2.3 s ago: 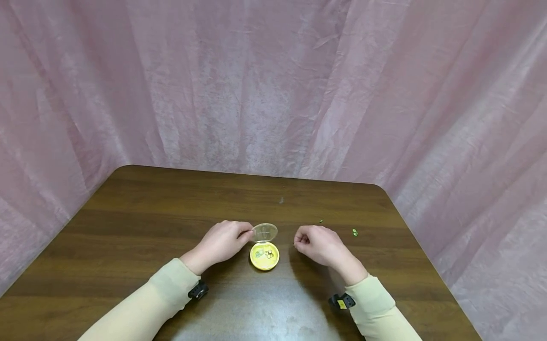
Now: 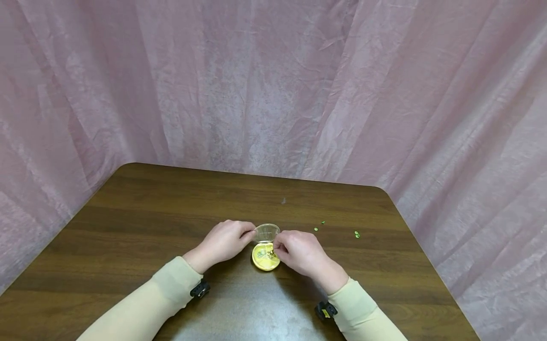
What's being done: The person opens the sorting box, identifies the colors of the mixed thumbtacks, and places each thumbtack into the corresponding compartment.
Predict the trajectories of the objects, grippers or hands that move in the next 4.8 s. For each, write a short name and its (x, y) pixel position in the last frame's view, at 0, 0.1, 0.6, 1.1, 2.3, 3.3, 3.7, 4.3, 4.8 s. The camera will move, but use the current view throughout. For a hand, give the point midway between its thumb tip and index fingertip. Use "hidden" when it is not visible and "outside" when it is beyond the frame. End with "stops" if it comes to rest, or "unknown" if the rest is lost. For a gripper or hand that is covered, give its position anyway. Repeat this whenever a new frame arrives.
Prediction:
green thumbtack: (315, 229) (315, 229) (315, 229) hidden hidden hidden (311, 223) (304, 212) hidden
right hand: (276, 249) (276, 250) (278, 246) (301, 233) (315, 230) (319, 226) (311, 223) (301, 213) unknown

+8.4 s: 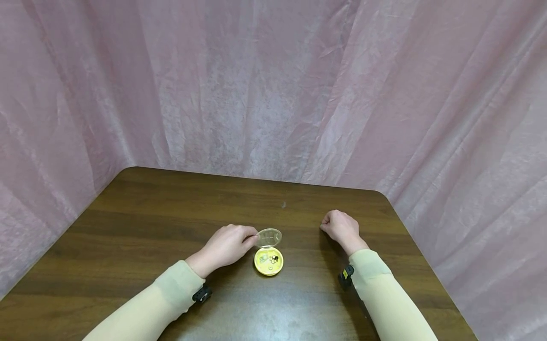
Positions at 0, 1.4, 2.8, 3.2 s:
right hand: (319, 227) (318, 228) (308, 223) unknown

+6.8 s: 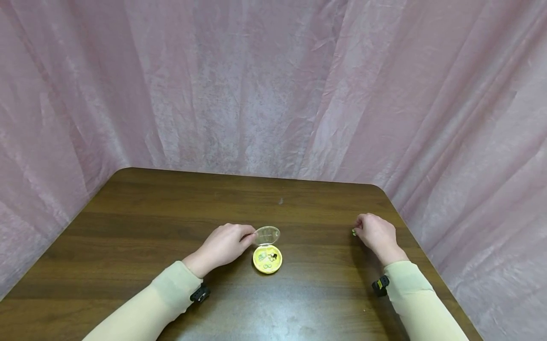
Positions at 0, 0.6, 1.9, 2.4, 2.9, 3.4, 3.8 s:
green thumbtack: (353, 230) hidden (339, 222) (316, 215) (309, 211) (298, 220) hidden
right hand: (353, 229) (356, 230) (341, 223) (313, 217) (307, 215) (295, 225) unknown

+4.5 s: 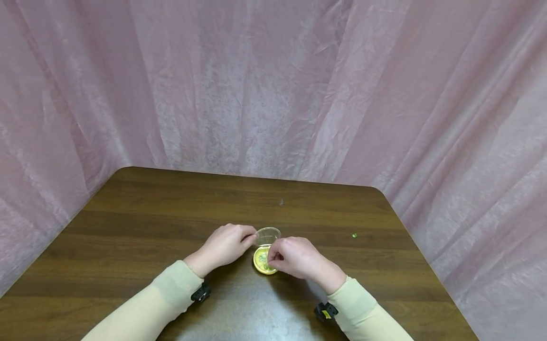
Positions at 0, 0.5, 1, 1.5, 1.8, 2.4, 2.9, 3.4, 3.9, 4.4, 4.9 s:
right hand: (273, 262) (271, 264) (284, 253) (315, 241) (331, 238) (349, 236) (353, 235) (352, 235) (353, 235) (353, 235) (346, 231)

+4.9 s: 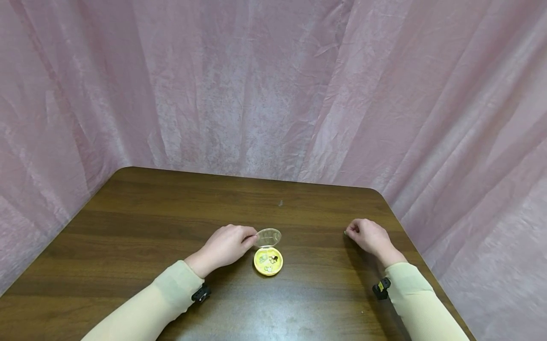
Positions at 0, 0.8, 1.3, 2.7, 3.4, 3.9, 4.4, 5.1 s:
green thumbtack: (345, 231) (326, 215) (315, 222) hidden hidden hidden hidden hidden
right hand: (346, 231) (324, 218) (314, 227) (274, 262) (276, 262) (292, 254) (314, 243) (348, 236)

